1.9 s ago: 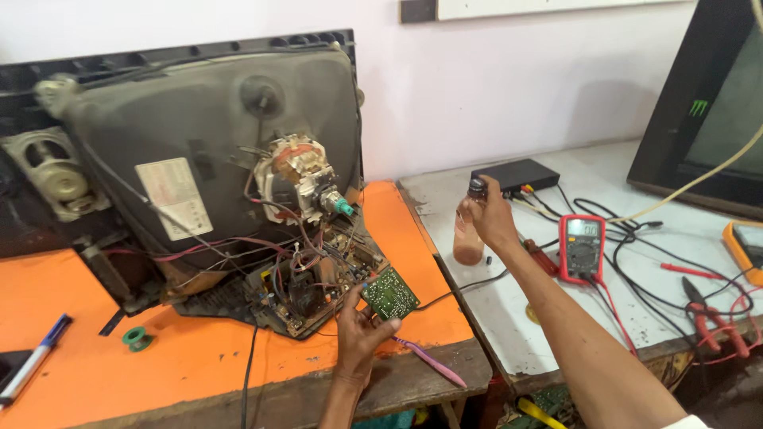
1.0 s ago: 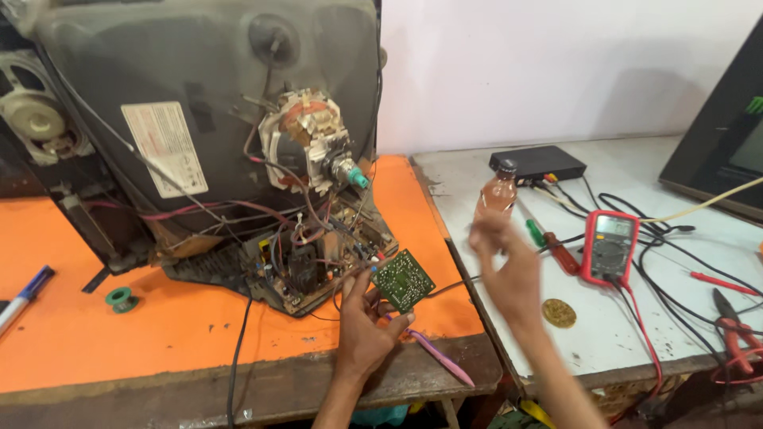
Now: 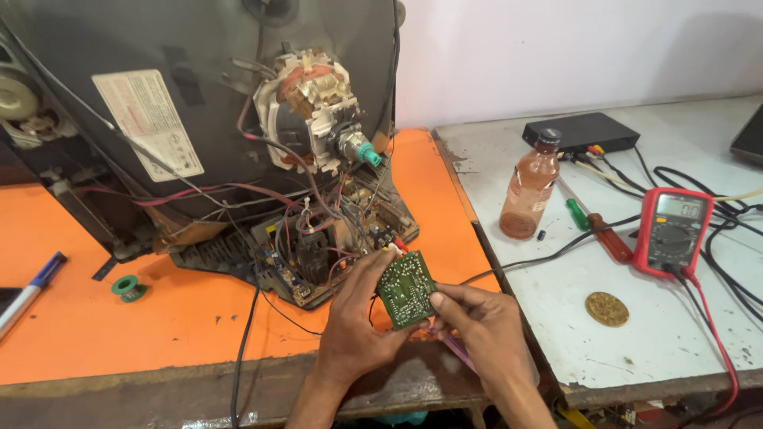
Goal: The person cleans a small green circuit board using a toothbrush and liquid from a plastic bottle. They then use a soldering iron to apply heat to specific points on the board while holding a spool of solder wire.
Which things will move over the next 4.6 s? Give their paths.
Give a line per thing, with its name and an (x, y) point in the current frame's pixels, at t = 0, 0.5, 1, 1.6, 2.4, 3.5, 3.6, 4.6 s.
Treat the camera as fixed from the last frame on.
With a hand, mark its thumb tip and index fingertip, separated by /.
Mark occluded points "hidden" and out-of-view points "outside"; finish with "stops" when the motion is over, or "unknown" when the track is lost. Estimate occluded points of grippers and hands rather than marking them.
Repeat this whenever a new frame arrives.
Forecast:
pink and purple toothbrush: (453, 344) (438, 320) (465, 356) (430, 343) (429, 344) (436, 308) (410, 327) (443, 274)
right hand: (438, 298)/(434, 288) (438, 331)/(447, 320) (477, 403)/(477, 366) (454, 367)/(445, 340) (438, 372)/(433, 342) (444, 341)/(438, 310) (444, 356)/(432, 324) (460, 297)/(455, 271)

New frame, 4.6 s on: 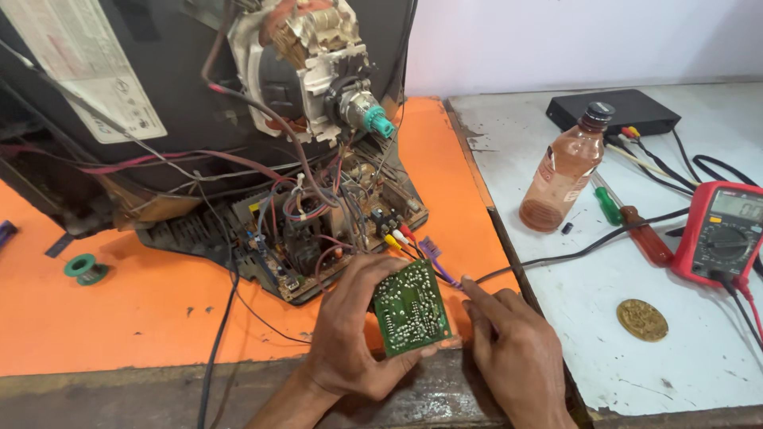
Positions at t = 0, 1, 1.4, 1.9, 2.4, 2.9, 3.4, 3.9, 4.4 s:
pink and purple toothbrush: (457, 285) (483, 289) (481, 291) (483, 292) (481, 293) (479, 317) (443, 340) (449, 325) (424, 310)
left hand: (433, 347)/(400, 265) (433, 345)/(400, 263) (434, 345)/(400, 264) (430, 344)/(401, 266) (430, 345)/(403, 267) (428, 342)/(403, 266) (427, 346)/(401, 269) (421, 351)/(403, 273) (418, 350)/(401, 272)
right hand: (472, 310)/(468, 279) (488, 301)/(492, 290) (486, 301)/(490, 293) (486, 302)/(492, 293) (486, 303)/(493, 297) (478, 313)/(488, 323) (462, 333)/(476, 337) (461, 326)/(477, 341) (431, 324)/(453, 332)

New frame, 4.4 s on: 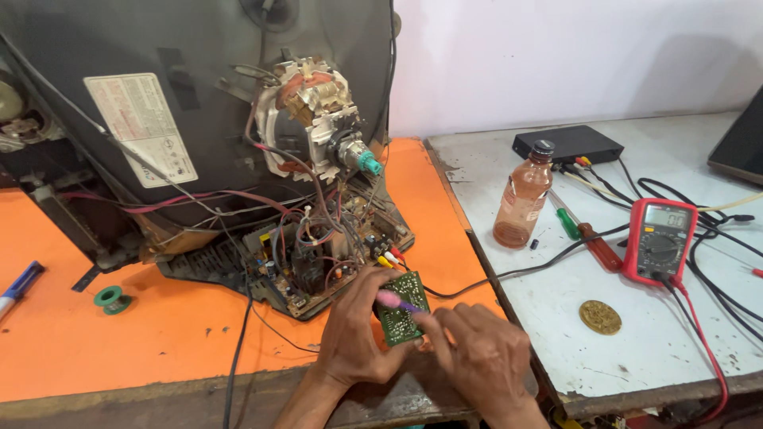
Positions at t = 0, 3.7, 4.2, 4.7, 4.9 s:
small green circuit board: (403, 309) (407, 288) (411, 292) (404, 290) (404, 294)
pink and purple toothbrush: (417, 311) (521, 322) stops
green solder wire spool: (112, 299) hidden hidden (370, 356) (366, 335)
left hand: (413, 340)/(396, 276) outside/(421, 424) (409, 360)/(406, 350) (405, 336)/(394, 326) (406, 338)/(397, 329)
right hand: (423, 319)/(441, 324) (454, 407)/(444, 405) (448, 286)/(449, 270) (433, 268)/(425, 268) (430, 272)/(423, 270)

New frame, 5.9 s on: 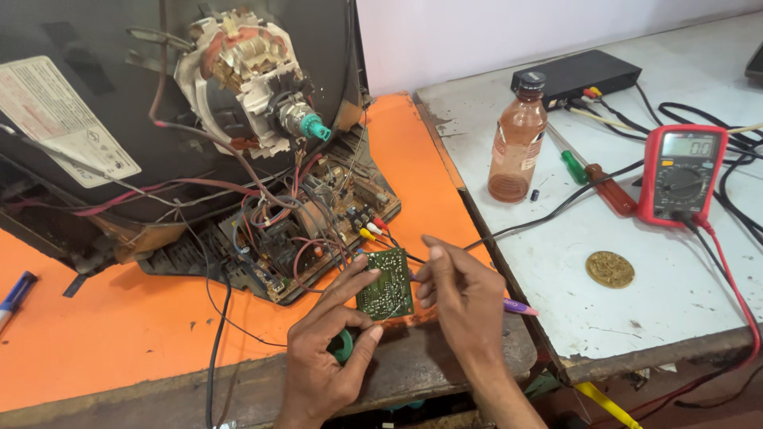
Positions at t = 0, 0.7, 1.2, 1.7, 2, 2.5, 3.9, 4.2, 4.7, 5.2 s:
small green circuit board: (385, 284) (386, 283) (388, 284) (387, 283) (388, 284) (389, 284) (367, 276) (380, 280) (385, 283) (387, 284)
round brown flux tin: (609, 269) (609, 269) (612, 265) (456, 328) (437, 331) (428, 335) (614, 270) stops
yellow soldering iron: (595, 396) (595, 396) (595, 396) (595, 396) (595, 396) (595, 396) (595, 396) (604, 390) (591, 375) (574, 356)
right hand: (436, 250)/(424, 239) (609, 298)/(666, 255) (599, 283)/(650, 228) (452, 350)/(517, 277) (432, 355)/(508, 284) (423, 356)/(497, 284) (566, 416)/(562, 415) (599, 385)/(603, 373) unknown

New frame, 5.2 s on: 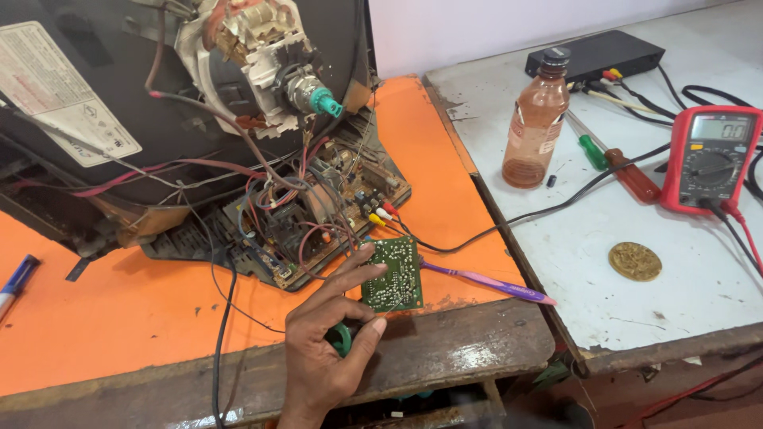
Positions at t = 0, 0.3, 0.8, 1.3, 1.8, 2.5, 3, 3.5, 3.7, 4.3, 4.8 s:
yellow soldering iron: (591, 353) (578, 337) (561, 339) (553, 334) (551, 334) (551, 332) (549, 330) stops
right hand: (691, 387)/(684, 382) (631, 334)/(612, 334) (610, 333)/(589, 334) (602, 329)/(579, 332) (602, 328)/(575, 332) (602, 324)/(570, 327) (600, 321)/(570, 326) stops

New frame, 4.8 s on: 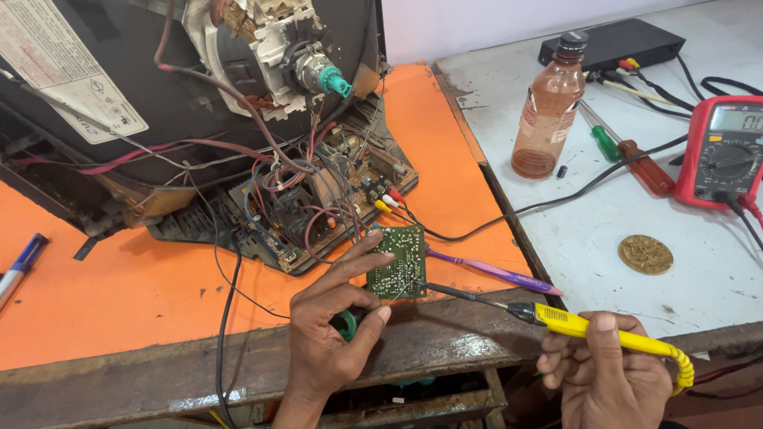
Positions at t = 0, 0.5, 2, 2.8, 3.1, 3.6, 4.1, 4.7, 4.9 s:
yellow soldering iron: (559, 319) (559, 320) (568, 323) (566, 323) (573, 332) (577, 335) (587, 333) (582, 329) (587, 326)
right hand: (608, 314)/(582, 323) (607, 315)/(580, 324) (620, 320)/(590, 325) (619, 320)/(589, 326) (639, 335)/(609, 333) (648, 344)/(614, 336) (661, 356)/(622, 348) (650, 350)/(611, 344) (648, 346)/(611, 337)

